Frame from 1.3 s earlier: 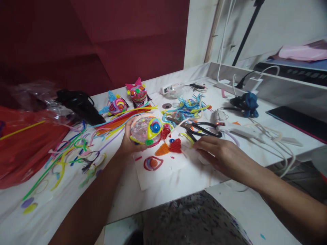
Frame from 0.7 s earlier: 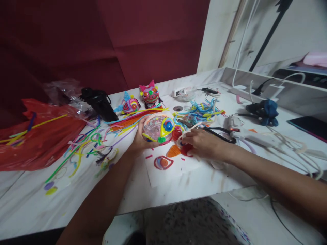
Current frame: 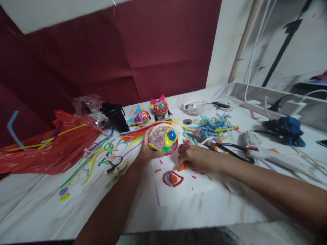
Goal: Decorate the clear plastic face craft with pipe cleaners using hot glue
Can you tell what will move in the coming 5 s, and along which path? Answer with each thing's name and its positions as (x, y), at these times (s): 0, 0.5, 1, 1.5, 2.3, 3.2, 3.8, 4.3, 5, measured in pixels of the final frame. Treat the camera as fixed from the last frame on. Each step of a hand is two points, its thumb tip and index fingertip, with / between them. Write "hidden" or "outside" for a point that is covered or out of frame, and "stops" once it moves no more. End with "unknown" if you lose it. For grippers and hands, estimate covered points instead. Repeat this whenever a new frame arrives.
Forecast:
clear plastic face craft with blue eye: (163, 139) (167, 143) (168, 144) (168, 145) (168, 145) (169, 146) stops
orange pipe cleaner ear piece: (182, 166) (181, 121) (177, 124) (178, 125) (178, 125) (179, 127) (180, 125) (179, 127) (181, 125)
left hand: (164, 154)/(153, 128) (167, 160)/(158, 131) stops
right hand: (186, 164)/(184, 169) (183, 123)/(185, 123) (179, 125)/(181, 125) (177, 129)/(180, 127) (176, 128)/(177, 128) (176, 129)/(180, 135) (176, 127)/(177, 131) (175, 128)/(176, 132) (178, 125)/(179, 129)

